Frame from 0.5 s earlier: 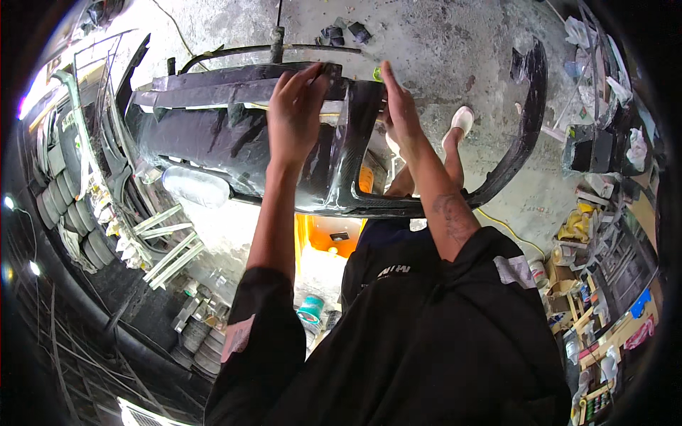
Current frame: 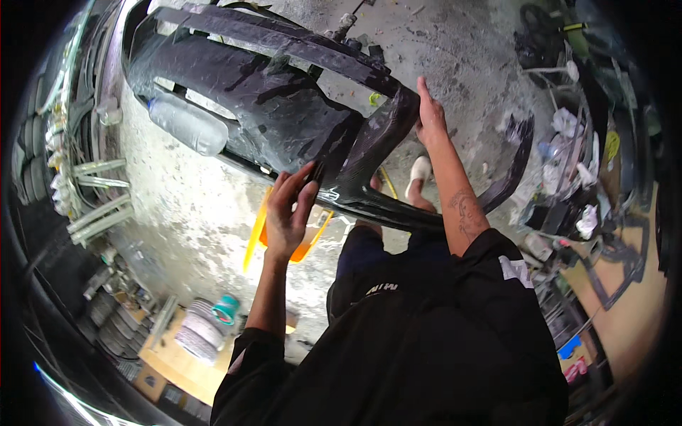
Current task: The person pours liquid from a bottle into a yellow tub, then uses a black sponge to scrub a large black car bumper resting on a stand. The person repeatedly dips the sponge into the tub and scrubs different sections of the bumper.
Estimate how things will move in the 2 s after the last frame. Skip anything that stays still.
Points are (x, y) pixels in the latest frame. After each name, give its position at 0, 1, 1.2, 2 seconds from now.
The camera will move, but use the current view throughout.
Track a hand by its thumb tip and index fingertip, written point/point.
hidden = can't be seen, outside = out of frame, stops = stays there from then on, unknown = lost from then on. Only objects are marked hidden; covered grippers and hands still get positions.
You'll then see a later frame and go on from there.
black sponge: (315, 174) (310, 217) (314, 210) (374, 125)
left hand: (311, 187)/(310, 166) (304, 209)/(311, 210) (303, 207)/(306, 204) (373, 140)/(366, 126)
right hand: (419, 79)/(410, 91) (405, 77)/(401, 73) (436, 79)/(417, 73) (394, 106)/(388, 102)

